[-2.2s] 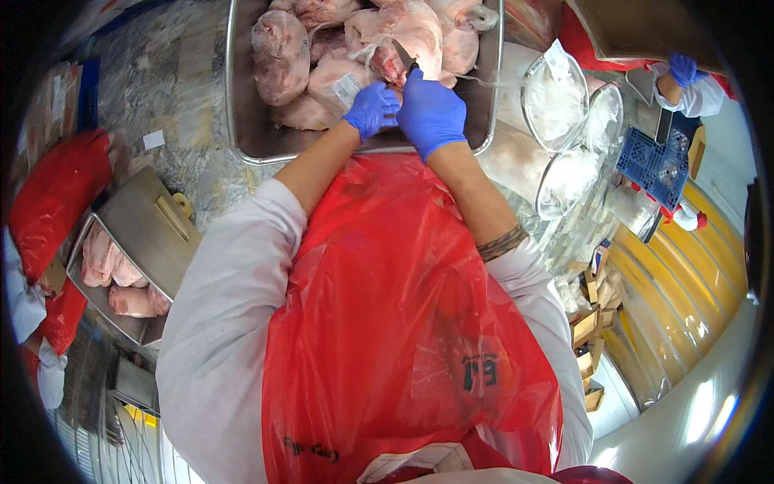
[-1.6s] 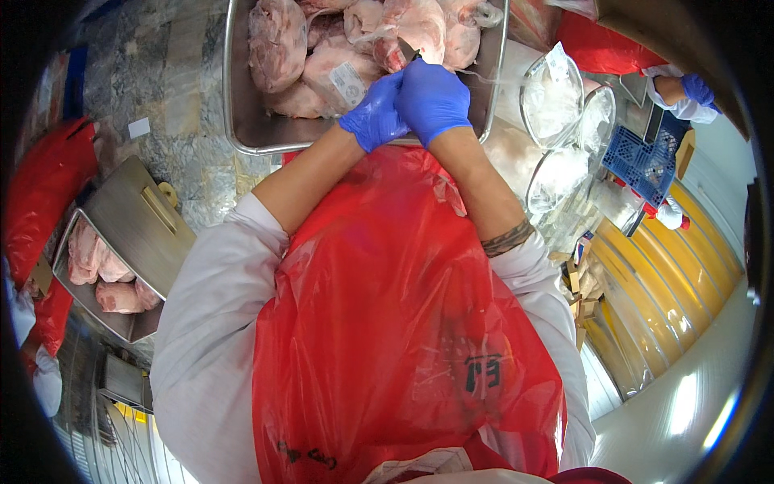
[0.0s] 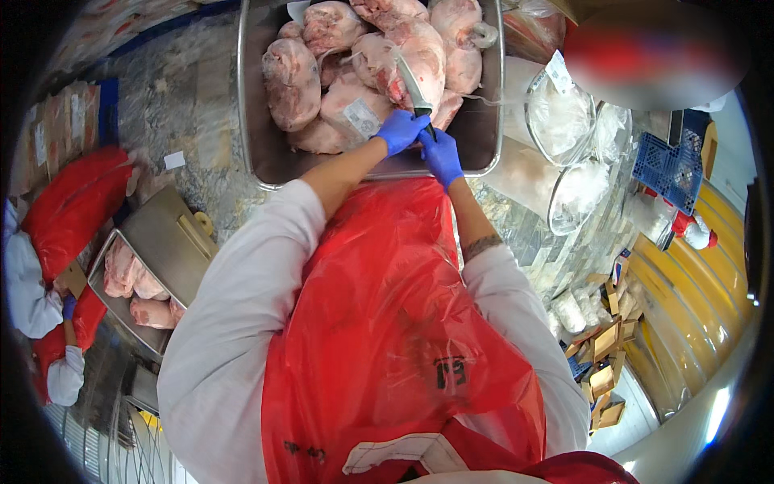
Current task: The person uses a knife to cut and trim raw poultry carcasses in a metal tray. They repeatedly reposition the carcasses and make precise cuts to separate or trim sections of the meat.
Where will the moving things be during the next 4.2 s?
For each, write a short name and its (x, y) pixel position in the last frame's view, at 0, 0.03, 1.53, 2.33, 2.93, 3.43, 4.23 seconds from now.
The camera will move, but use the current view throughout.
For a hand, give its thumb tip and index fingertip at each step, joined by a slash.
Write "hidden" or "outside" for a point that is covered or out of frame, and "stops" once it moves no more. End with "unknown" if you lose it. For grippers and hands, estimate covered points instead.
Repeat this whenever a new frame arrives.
black-handled knife: (417, 99) (421, 100) (403, 103) (447, 107) (446, 108) (458, 108) (482, 69)
large unwrapped raw meat piece: (412, 60) (412, 60) (412, 60) (413, 66) (410, 66) (397, 67) (422, 56)
left hand: (428, 122)/(420, 131) (427, 119)/(417, 128) (352, 65)/(367, 76) (354, 49)/(363, 51) (375, 76)/(367, 77) (350, 70)/(352, 74) (390, 47)/(392, 51)
right hand: (419, 132)/(418, 140) (423, 133)/(421, 138) (407, 133)/(414, 123) (450, 143)/(452, 135) (453, 143)/(456, 134) (458, 138)/(456, 137) (481, 97)/(480, 104)

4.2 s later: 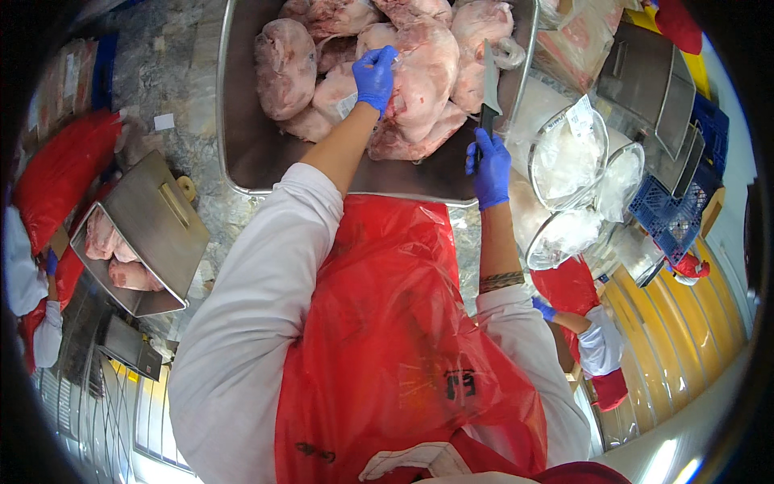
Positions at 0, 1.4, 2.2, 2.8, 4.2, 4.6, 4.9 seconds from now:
black-handled knife: (490, 99) (453, 117) (438, 124) (414, 108) (412, 125) (424, 127) (427, 128)
small scrap of clear plastic: hidden (397, 71) (388, 68) (375, 73) (385, 75) (380, 69) (380, 63)
left hand: (391, 52)/(393, 56) (386, 59)/(392, 69) (379, 60)/(384, 70) (371, 61)/(374, 67) (381, 66)/(386, 70) (375, 64)/(378, 69) (372, 60)/(376, 68)
right hand: (480, 131)/(478, 138) (466, 155)/(472, 139) (444, 155)/(447, 144) (391, 139)/(395, 135) (405, 155)/(418, 146) (425, 160)/(433, 144) (426, 162)/(435, 147)

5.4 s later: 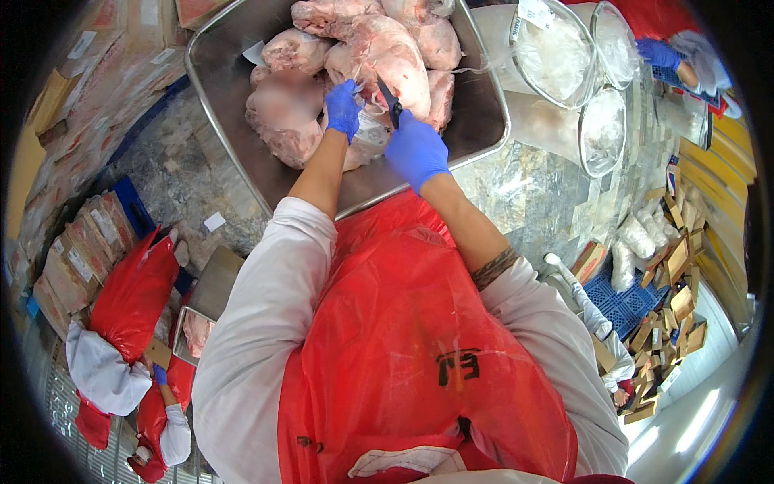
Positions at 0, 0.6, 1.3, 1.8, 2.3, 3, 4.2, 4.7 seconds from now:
black-handled knife: (392, 103) (407, 104) (400, 103) (399, 108) (415, 109) (419, 121) (440, 115) (438, 116)
small scrap of clear plastic: (358, 81) (354, 86) (351, 74) (347, 79) (326, 77) hidden hidden hidden
left hand: (350, 81)/(357, 83) (346, 81)/(352, 85) (344, 79)/(348, 85) (334, 79)/(346, 78) (295, 54)/(310, 59) (551, 26)/(538, 28) (357, 108)/(351, 111) (369, 71)/(357, 61)
right hand: (400, 136)/(406, 124) (419, 129)/(420, 109) (412, 132)/(415, 113) (413, 135)/(416, 124) (427, 142)/(432, 134) (420, 138)/(422, 134) (454, 153)/(455, 145) (453, 155)/(456, 147)

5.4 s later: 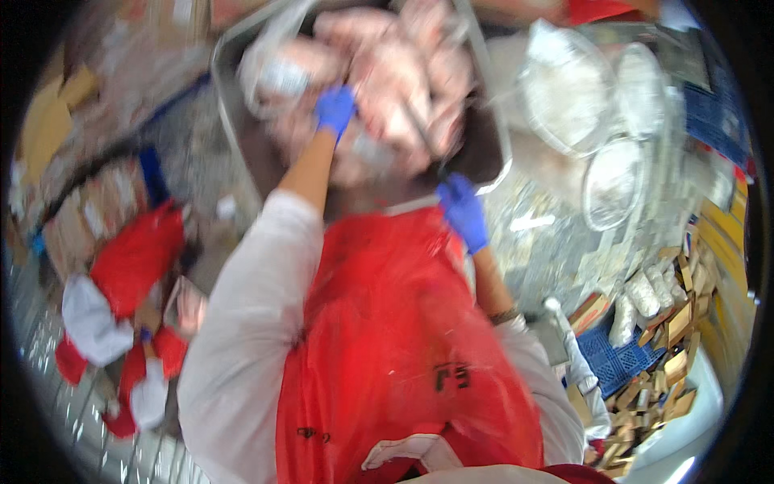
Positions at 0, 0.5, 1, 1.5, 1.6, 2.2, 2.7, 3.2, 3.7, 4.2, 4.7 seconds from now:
black-handled knife: (429, 145) (426, 162) (402, 162) (396, 151) (386, 149) (393, 153) (407, 154) (397, 160) (377, 152) (408, 136) (440, 140)
large unwrapped raw meat piece: (393, 91) (389, 112) (389, 112) (389, 112) (389, 112) (389, 112) (389, 112) (389, 112) (389, 112) (384, 108) (393, 113)
large clear plastic bag: (276, 42) (276, 42) (276, 42) (276, 42) (276, 42) (333, 34) (270, 79) (257, 119) stops
left hand: (358, 102)/(356, 98) (358, 113)/(356, 116) (348, 174)/(347, 177) (334, 191)/(332, 192) (335, 181)/(332, 180) (371, 130)/(370, 134) (276, 120)/(268, 113) (224, 214)/(242, 204) (337, 159)/(336, 153) (359, 126)/(368, 125) (370, 102)/(361, 97)
right hand: (441, 196)/(445, 189) (431, 190)/(436, 187) (417, 195)/(421, 186) (393, 165)/(401, 163) (385, 166)/(392, 162) (394, 175)/(400, 165) (410, 175)/(414, 165) (408, 191)/(413, 173) (384, 180)/(391, 168) (420, 162)/(425, 149) (452, 170)/(451, 163)

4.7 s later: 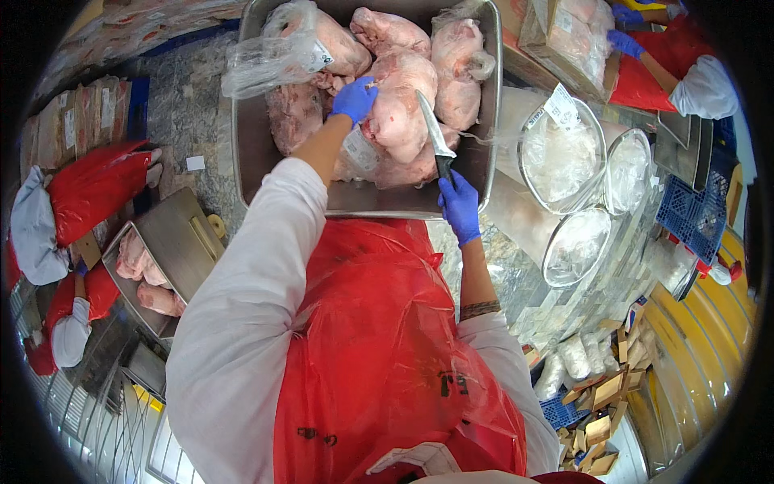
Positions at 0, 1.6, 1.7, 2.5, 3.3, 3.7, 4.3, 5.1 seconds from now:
black-handled knife: (439, 146) (440, 111) (446, 112) (460, 96) (434, 98) (446, 63) (472, 159) (468, 182)
large unwrapped raw meat piece: (402, 105) (351, 101) (353, 98) (368, 86) (339, 97) (352, 98) (384, 80) (442, 106)
left hand: (379, 88)/(371, 81) (351, 93)/(352, 95) (353, 92)/(354, 93) (365, 112)/(371, 114) (375, 109)/(368, 106) (415, 124)/(387, 108) (424, 133)/(399, 98) (405, 125)/(391, 108)
right hand: (442, 180)/(442, 173) (447, 144)/(449, 136) (451, 148)/(454, 140) (460, 124)/(463, 130) (440, 130)/(442, 136) (452, 96)/(455, 103) (474, 199)/(481, 191) (478, 219)/(483, 201)

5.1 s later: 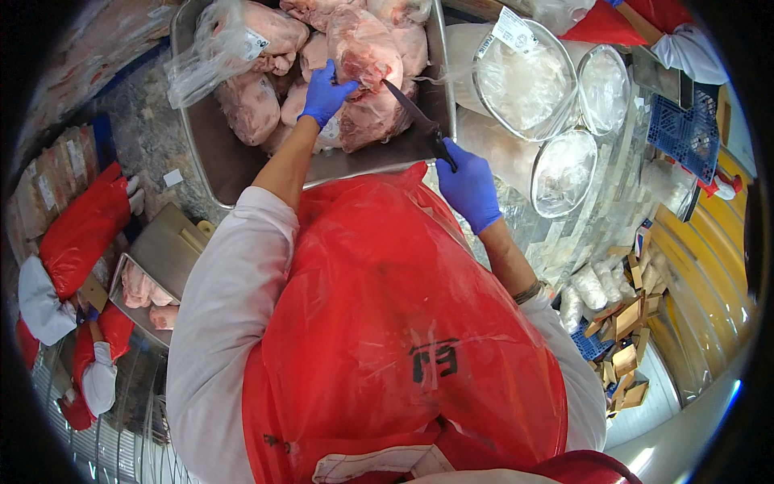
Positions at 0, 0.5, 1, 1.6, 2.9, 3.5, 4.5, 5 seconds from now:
black-handled knife: (427, 125) (453, 120) (404, 104) (336, 79) (407, 90) (399, 81) outside outside
large unwrapped raw meat piece: (365, 52) (366, 60) (348, 61) (351, 54) (352, 65) (351, 65) (363, 65) (379, 75)
left hand: (357, 84)/(341, 71) (366, 56)/(329, 52) (317, 81)/(320, 79) (314, 81)/(322, 75) (334, 71)/(324, 71) (329, 77)/(323, 69) (336, 94)/(338, 91) (348, 113)/(361, 114)
right hand: (445, 161)/(447, 142) (463, 159)/(467, 138) (426, 137)/(422, 114) (335, 99)/(350, 93) (403, 120)/(403, 124) (395, 114)/(398, 121) outside outside

